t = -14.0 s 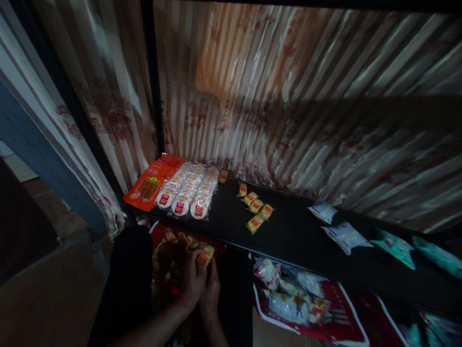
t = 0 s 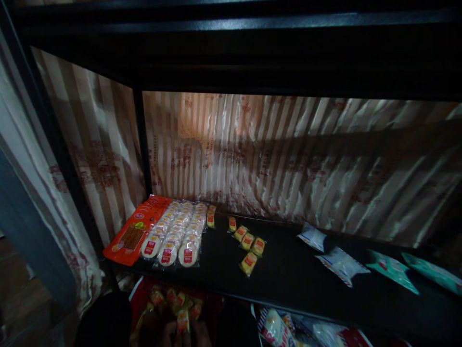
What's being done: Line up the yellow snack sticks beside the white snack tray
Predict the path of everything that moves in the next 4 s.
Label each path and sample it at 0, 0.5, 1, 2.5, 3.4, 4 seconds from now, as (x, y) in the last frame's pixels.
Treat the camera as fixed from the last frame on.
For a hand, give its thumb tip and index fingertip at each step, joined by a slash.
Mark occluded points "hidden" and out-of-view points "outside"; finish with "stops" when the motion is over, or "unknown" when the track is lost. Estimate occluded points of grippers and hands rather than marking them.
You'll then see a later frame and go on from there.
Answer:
yellow snack packet with red label: hidden hidden (205, 299) (216, 242) (212, 225) (211, 222)

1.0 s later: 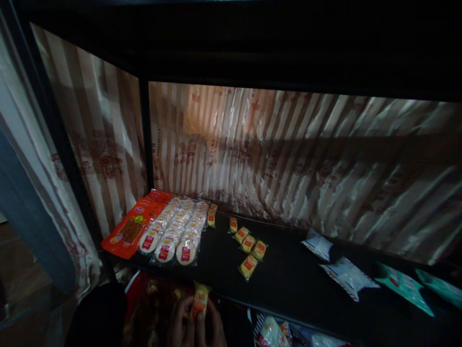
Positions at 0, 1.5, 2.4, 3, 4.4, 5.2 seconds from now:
yellow snack packet with red label: (201, 300) (215, 242) (213, 224) (212, 221) (212, 218) (211, 217)
left hand: (192, 311)/(194, 303) (214, 253)/(214, 246) (217, 235)/(219, 227) (219, 232)/(221, 224) unknown
right hand: (203, 314)/(202, 298) (218, 252)/(218, 244) (214, 232)/(214, 228) (212, 229)/(212, 226) (211, 226)/(213, 221) (213, 228)/(213, 221)

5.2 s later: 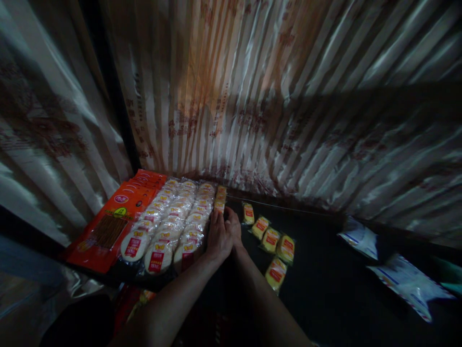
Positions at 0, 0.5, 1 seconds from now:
left hand: (229, 224)/(229, 212) (227, 226)/(226, 213) (244, 237)/(244, 226)
right hand: (223, 220)/(223, 210) (223, 221)/(222, 213) (229, 238)/(225, 227)

